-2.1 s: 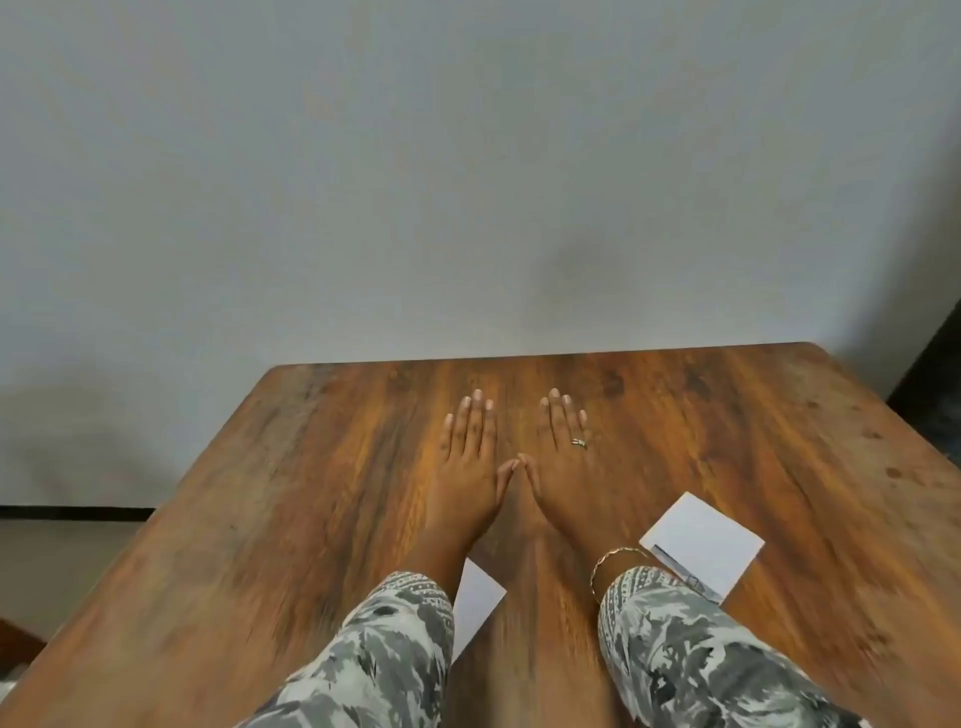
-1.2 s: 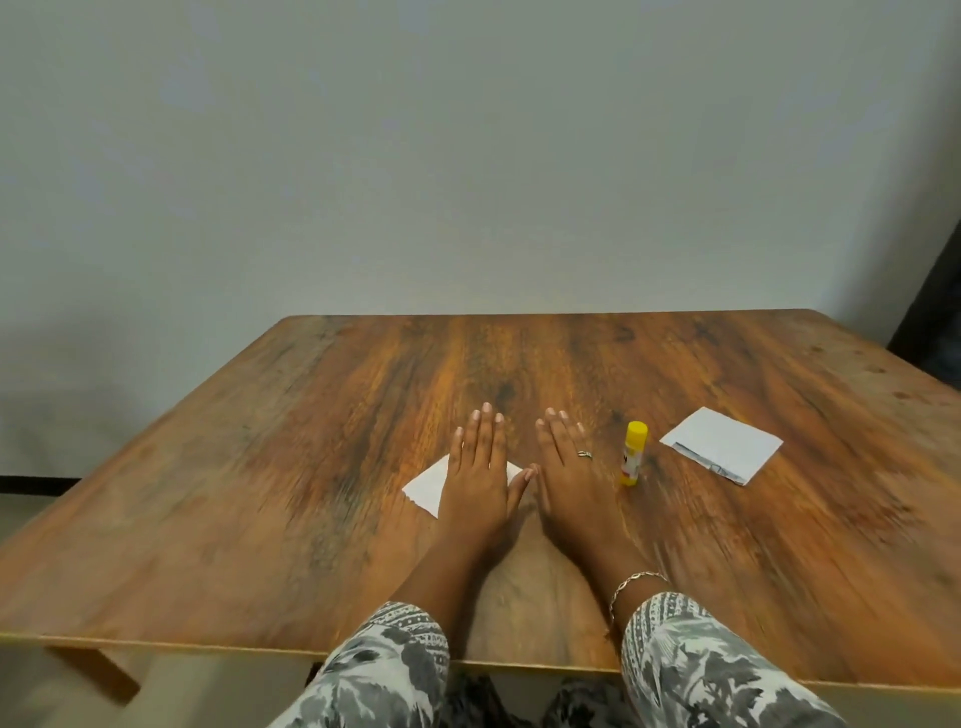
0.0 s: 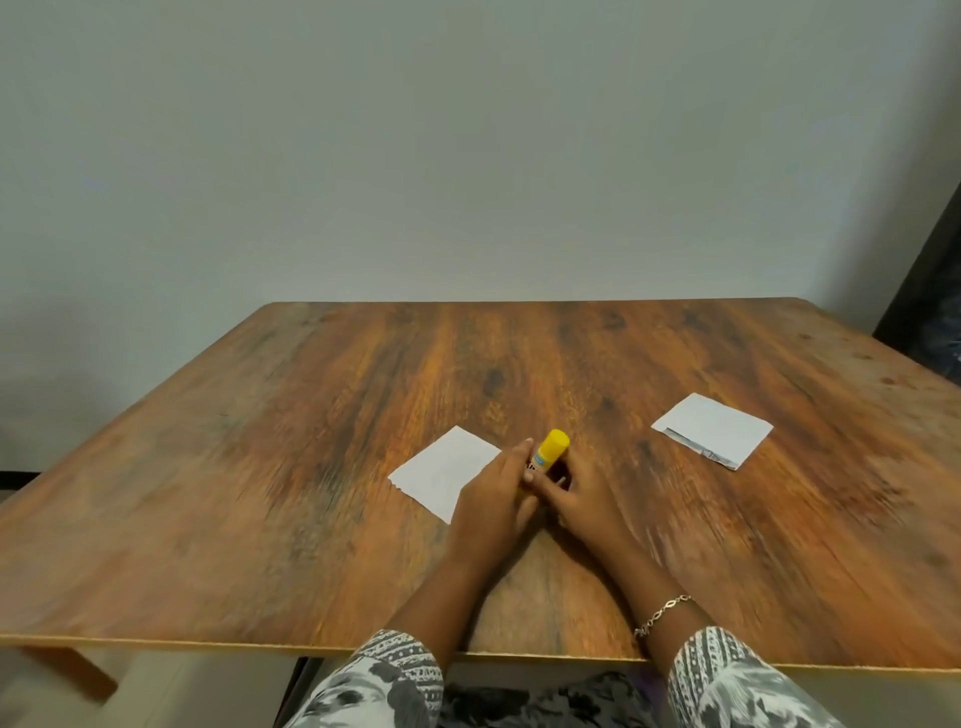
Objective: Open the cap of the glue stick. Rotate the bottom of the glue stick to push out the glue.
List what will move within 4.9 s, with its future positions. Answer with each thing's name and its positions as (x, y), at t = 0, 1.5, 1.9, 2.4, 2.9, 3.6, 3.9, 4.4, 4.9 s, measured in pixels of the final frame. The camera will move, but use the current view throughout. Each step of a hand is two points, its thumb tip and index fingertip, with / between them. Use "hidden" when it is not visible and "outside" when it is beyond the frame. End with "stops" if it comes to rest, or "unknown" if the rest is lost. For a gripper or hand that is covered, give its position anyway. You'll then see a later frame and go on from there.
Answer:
glue stick: (536, 467) (522, 470) (522, 472) (526, 473) (529, 473) (506, 461) (498, 457) (496, 453) (517, 459)
yellow glue stick cap: (556, 443) (552, 464) (552, 465) (556, 468) (558, 466) (617, 413) (608, 429) stops
left hand: (541, 485)/(531, 435) (520, 483)/(520, 454) (520, 488)/(521, 460) (522, 483)/(522, 455) (526, 479)/(531, 449) (512, 467)/(512, 450) (515, 462)/(506, 446) (510, 458)/(499, 448) (530, 459)/(518, 450)
right hand: (521, 473)/(529, 472) (540, 459)/(537, 469) (542, 461)/(538, 462) (548, 459)/(539, 465) (556, 478)/(554, 472) (603, 416)/(606, 400) (597, 439)/(596, 421) (528, 463)/(513, 436) (515, 479)/(499, 451)

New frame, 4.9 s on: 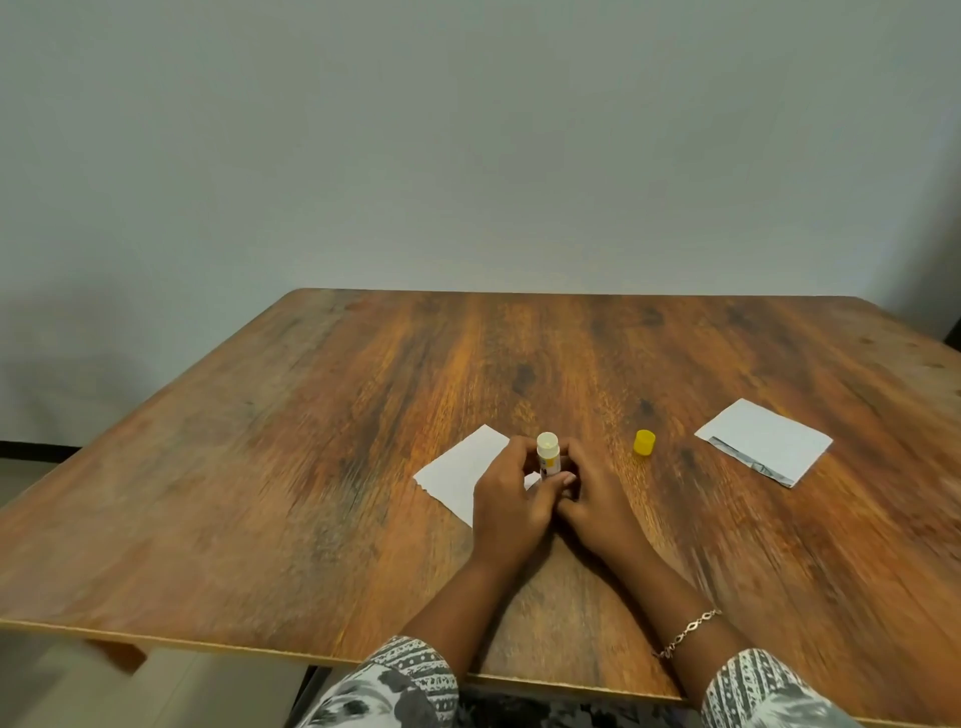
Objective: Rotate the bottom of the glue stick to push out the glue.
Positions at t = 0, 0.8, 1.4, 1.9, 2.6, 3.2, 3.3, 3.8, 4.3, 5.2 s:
glue stick: (550, 465) (551, 464) (556, 472) (554, 471) (549, 472) (548, 475) (548, 473) (548, 461) (550, 442) (548, 441)
left hand: (566, 467)/(552, 458) (561, 466)/(555, 441) (567, 472)/(561, 449) (561, 470)/(557, 449) (553, 471)/(555, 451) (558, 477)/(554, 452) (557, 476)/(553, 452) (555, 468)/(553, 443) (556, 449)/(555, 413) (555, 447)/(549, 416)
right hand: (547, 487)/(531, 457) (547, 484)/(530, 452) (555, 485)/(537, 470) (559, 486)/(538, 465) (550, 487)/(526, 460) (544, 493)/(529, 472) (547, 491)/(532, 476) (552, 485)/(529, 454) (554, 463)/(532, 425) (548, 466)/(532, 423)

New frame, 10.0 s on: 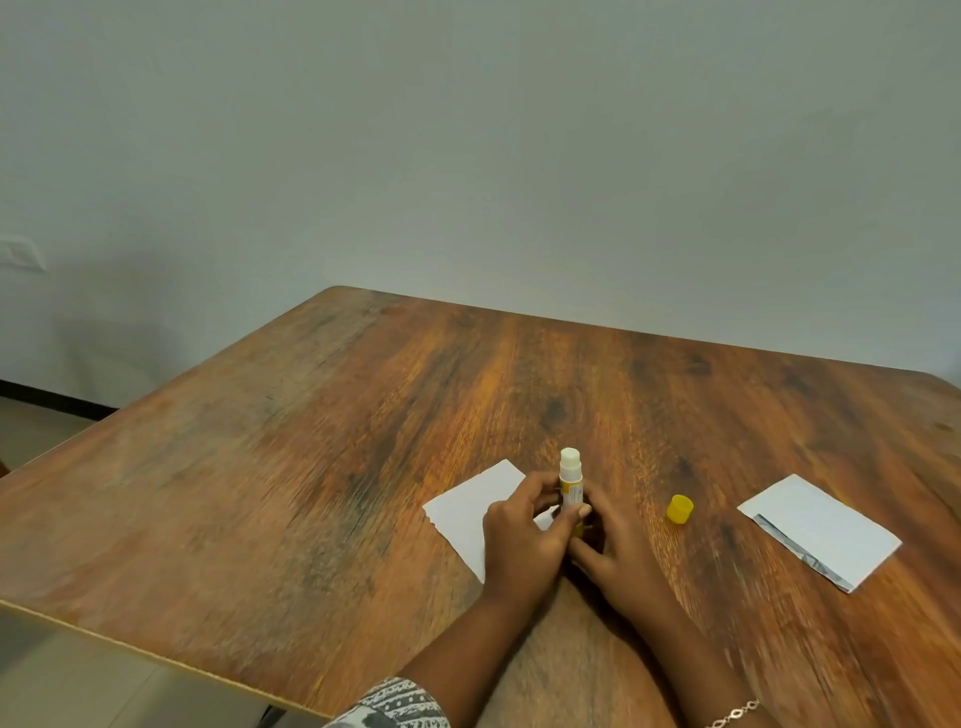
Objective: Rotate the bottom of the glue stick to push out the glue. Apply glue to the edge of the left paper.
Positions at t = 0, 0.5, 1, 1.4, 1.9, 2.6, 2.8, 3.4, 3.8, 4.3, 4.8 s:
glue stick: (572, 489) (581, 488) (625, 472) (630, 478) (599, 452) (591, 443) (589, 444) (587, 447) (589, 453) (598, 465) (609, 483)
white paper with a torn edge: (490, 519) (490, 519) (498, 515) (533, 501) stops
left hand: (585, 502)/(574, 477) (589, 499)/(579, 468) (540, 516)/(510, 469) (552, 508)/(548, 470) stops
right hand: (562, 529)/(549, 483) (568, 520)/(558, 475) (604, 488)/(628, 442) (609, 488)/(621, 451) (578, 448)/(581, 443) (574, 447)/(571, 442) (573, 447)/(569, 440) (568, 450)/(569, 445) (571, 458)/(569, 453) (576, 469)/(575, 462) (586, 487)/(584, 480)

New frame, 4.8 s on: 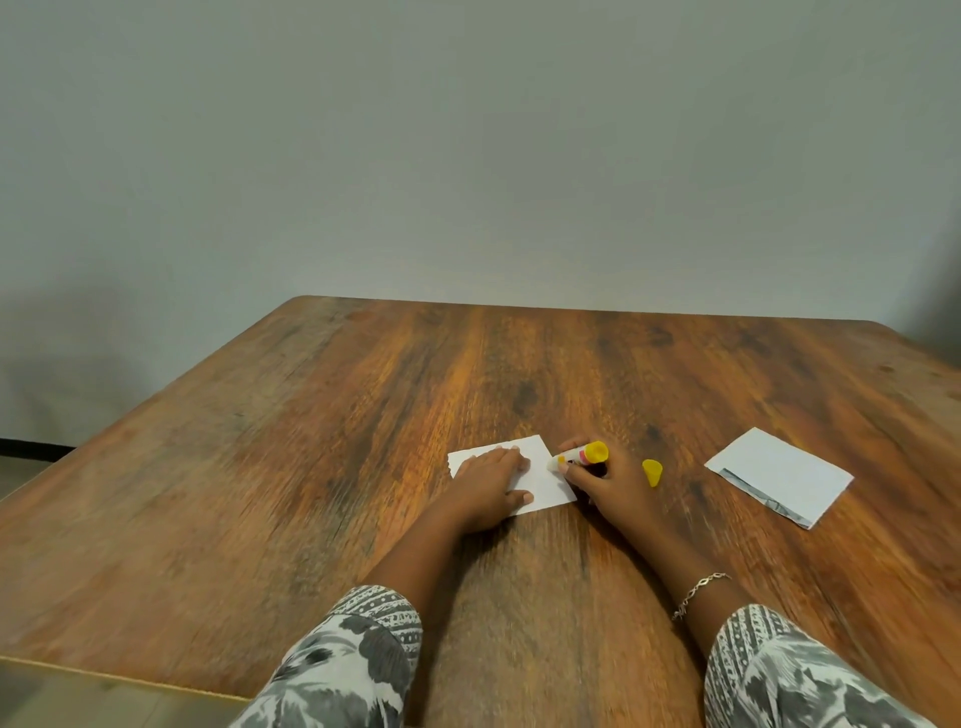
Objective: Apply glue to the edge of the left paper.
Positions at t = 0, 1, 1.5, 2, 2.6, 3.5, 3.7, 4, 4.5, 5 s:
glue stick: (581, 456) (606, 478) (616, 471) (598, 460) (587, 440) (568, 428) (567, 429) (565, 431) (570, 441) (572, 457)
white paper with a torn edge: (510, 476) (510, 476) (507, 485) (502, 495) (507, 485) (509, 471) stops
left hand: (531, 489)/(526, 455) (525, 486)/(526, 456) (525, 486)/(523, 453) (528, 477)/(500, 453) (520, 494)/(537, 462) (528, 477)/(534, 446) stops
right hand: (559, 463)/(558, 456) (584, 483)/(579, 476) (597, 473)/(589, 465) (578, 460)/(574, 454) (569, 444)/(567, 436) (555, 431)/(551, 424) (553, 433)/(548, 425) (551, 433)/(548, 426) (555, 446)/(549, 434) (556, 463)/(552, 448)

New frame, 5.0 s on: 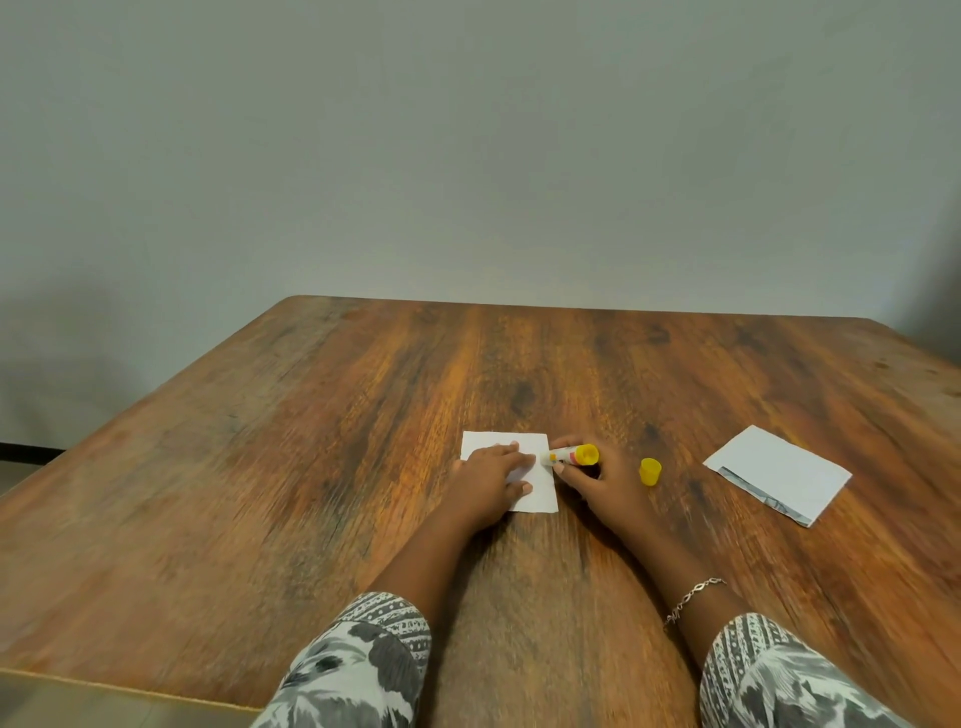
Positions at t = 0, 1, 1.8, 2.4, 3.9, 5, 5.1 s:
glue stick: (571, 456) (584, 489) (595, 473) (601, 465) (577, 448) (561, 494) (559, 497)
left hand: (527, 477)/(531, 445) (526, 476)/(530, 447) (492, 462)/(525, 444) (514, 476)/(515, 451) (521, 474)/(500, 449) stops
right hand: (555, 463)/(550, 448) (567, 495)/(559, 482) (579, 483)/(570, 463) (576, 472)/(578, 468) (562, 457)/(562, 455) (542, 506)/(537, 493) (541, 510)/(535, 497)

